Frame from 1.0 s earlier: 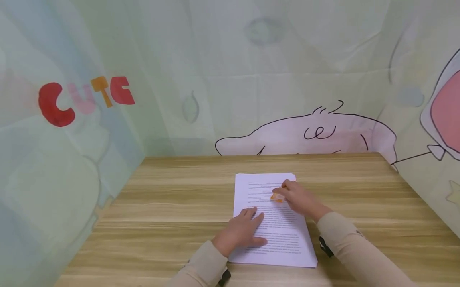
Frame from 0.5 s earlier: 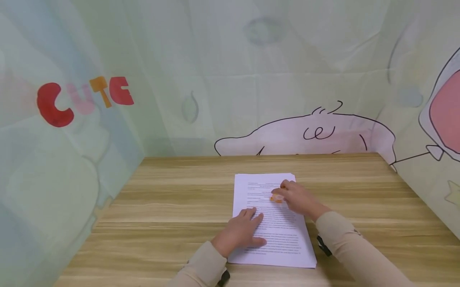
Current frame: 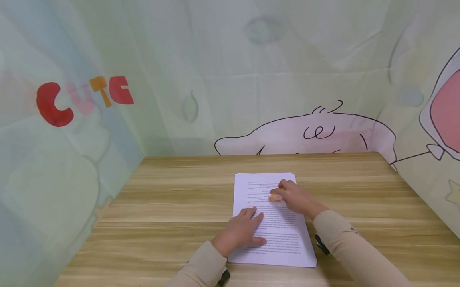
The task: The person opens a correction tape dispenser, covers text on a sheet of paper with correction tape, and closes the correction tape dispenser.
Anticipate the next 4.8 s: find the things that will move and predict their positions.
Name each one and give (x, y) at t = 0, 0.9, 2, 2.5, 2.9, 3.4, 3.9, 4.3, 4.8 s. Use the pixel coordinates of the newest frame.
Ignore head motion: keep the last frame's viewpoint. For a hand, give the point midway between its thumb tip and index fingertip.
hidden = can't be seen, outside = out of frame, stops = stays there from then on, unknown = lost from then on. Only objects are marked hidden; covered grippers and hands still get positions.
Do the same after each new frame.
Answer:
orange correction tape dispenser: (276, 197) (276, 198) (283, 198) (286, 192) (290, 192) (289, 194) (283, 196) (274, 198) (271, 199)
right hand: (267, 193) (267, 194) (275, 194) (278, 187) (282, 189) (281, 192) (275, 193) (266, 194) (263, 196)

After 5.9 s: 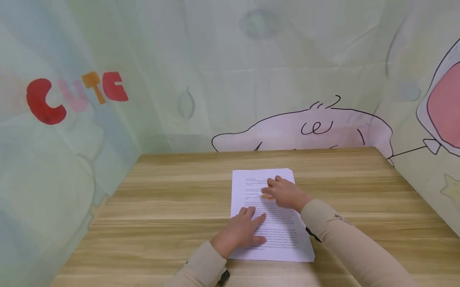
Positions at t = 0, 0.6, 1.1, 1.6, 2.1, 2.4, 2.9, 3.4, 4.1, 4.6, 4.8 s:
orange correction tape dispenser: (268, 195) (271, 195) (276, 196) (285, 196) (288, 196) (291, 196) (295, 196) (304, 187) (303, 192) (300, 197) (295, 197)
right hand: (259, 193) (262, 194) (267, 194) (276, 194) (279, 194) (281, 195) (285, 196) (295, 184) (293, 189) (290, 194) (285, 194)

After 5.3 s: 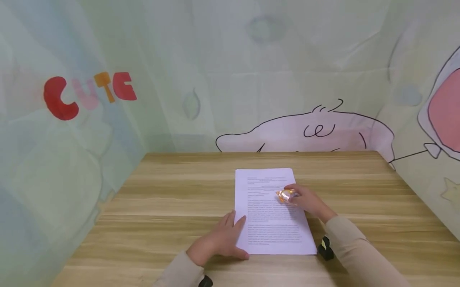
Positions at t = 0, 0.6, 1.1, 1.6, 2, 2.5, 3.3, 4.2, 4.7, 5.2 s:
orange correction tape dispenser: (286, 196) (283, 197) (282, 197) (275, 198) (265, 197) (258, 197) (257, 197) (267, 197) (275, 198) (283, 198)
right hand: (277, 193) (275, 194) (273, 195) (267, 195) (258, 194) (250, 193) (251, 195) (259, 196) (268, 196) (276, 195)

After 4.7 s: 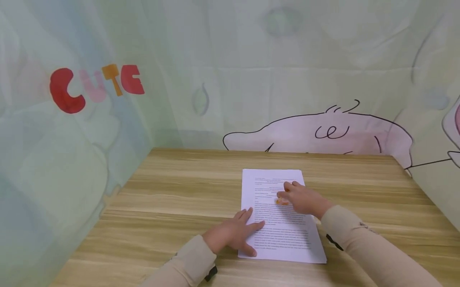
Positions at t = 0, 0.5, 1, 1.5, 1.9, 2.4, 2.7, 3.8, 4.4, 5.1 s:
orange correction tape dispenser: (283, 201) (291, 201) (296, 201) (304, 202) (308, 202) (316, 198) (300, 207) (263, 203) stops
right hand: (276, 198) (284, 198) (289, 200) (295, 201) (299, 200) (307, 196) (293, 202) (254, 199) stops

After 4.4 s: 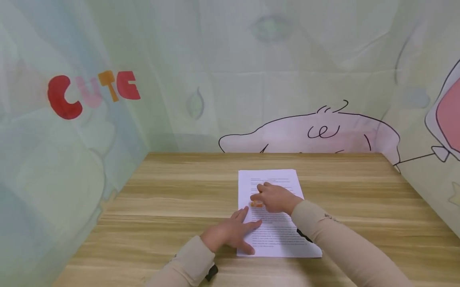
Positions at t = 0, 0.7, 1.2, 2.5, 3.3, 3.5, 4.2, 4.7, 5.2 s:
orange correction tape dispenser: (257, 203) (258, 203) (260, 204) (274, 203) (282, 203) (285, 200) (298, 197) (297, 200) (294, 202)
right hand: (249, 200) (250, 201) (253, 201) (267, 201) (275, 201) (278, 197) (291, 194) (289, 197) (286, 199)

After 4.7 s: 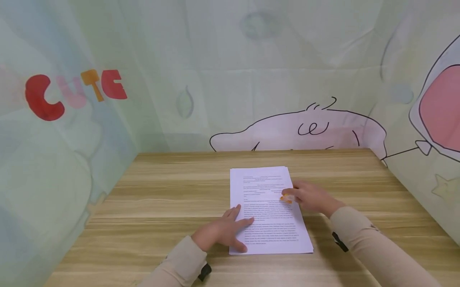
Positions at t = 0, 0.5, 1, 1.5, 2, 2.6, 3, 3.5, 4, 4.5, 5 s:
orange correction tape dispenser: (287, 198) (286, 199) (286, 200) (286, 201) (292, 200) (295, 200) (298, 198) (295, 196) (279, 199) (262, 202) (252, 204)
right hand: (280, 194) (277, 197) (277, 197) (279, 198) (283, 199) (286, 199) (288, 196) (288, 193) (271, 196) (255, 198) (244, 200)

